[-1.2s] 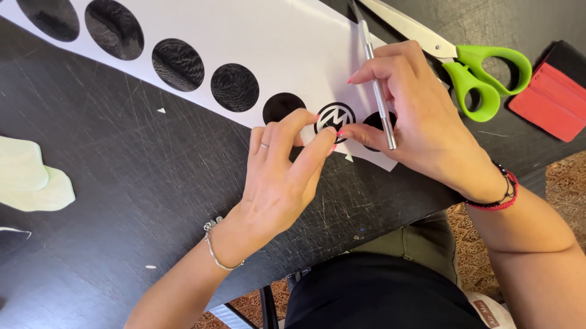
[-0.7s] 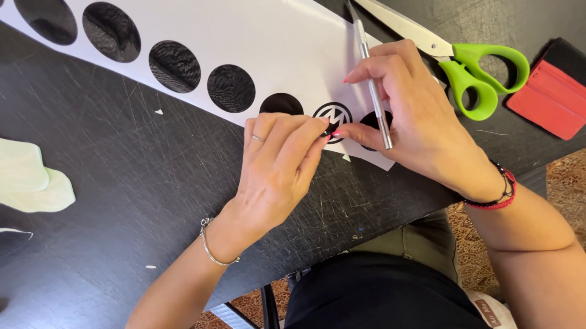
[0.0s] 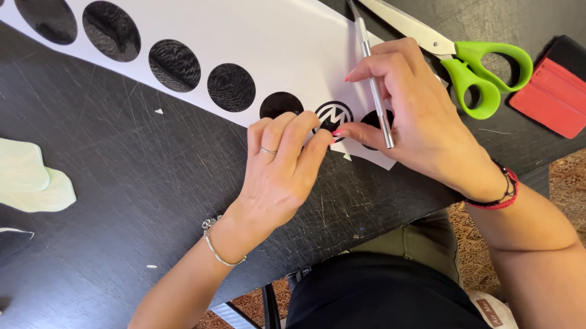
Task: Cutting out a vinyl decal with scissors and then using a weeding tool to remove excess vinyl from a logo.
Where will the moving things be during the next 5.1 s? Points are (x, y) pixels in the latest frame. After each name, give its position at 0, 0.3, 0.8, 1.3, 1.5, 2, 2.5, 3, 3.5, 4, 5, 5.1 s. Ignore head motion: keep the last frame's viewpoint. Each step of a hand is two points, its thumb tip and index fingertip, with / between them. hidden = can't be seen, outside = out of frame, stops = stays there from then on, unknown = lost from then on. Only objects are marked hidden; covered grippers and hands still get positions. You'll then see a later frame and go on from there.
silver craft knife: (372, 73) (372, 76) (371, 76) (371, 76) (372, 76) (368, 73) (370, 74) (405, 120) (396, 161) stops
left hand: (311, 127)/(322, 137) (303, 131)/(325, 134) (316, 128)/(326, 135) (320, 132)/(320, 137) (321, 132)/(320, 136) (318, 134)/(319, 143) (321, 136)/(321, 143) (319, 131)/(315, 137) (315, 127)/(316, 131) (316, 127)/(317, 132) (310, 127)/(313, 127) (310, 127)/(313, 127)
right hand: (338, 128)/(357, 74) (343, 131)/(353, 76) (342, 133)/(354, 75) (342, 132)/(354, 77) (339, 120)/(355, 74) (328, 117)/(354, 73) (331, 116)/(355, 72) (400, 130)/(398, 93) (369, 152)/(374, 152) (366, 153)/(371, 153) (366, 150)/(376, 154) (367, 150)/(375, 154)

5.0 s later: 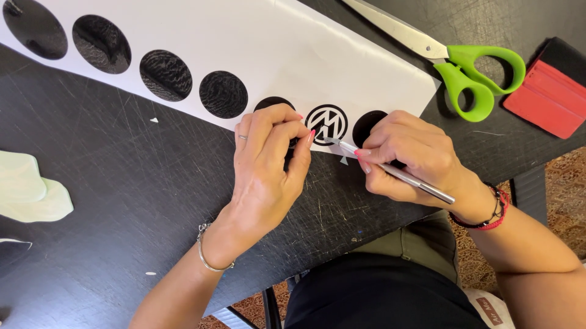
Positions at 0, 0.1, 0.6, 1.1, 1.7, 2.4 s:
right hand: (361, 156)/(371, 160) (361, 156)/(370, 160) (362, 157)/(369, 160) (360, 158)/(367, 159) (351, 161)/(369, 162) (356, 159)/(362, 151)

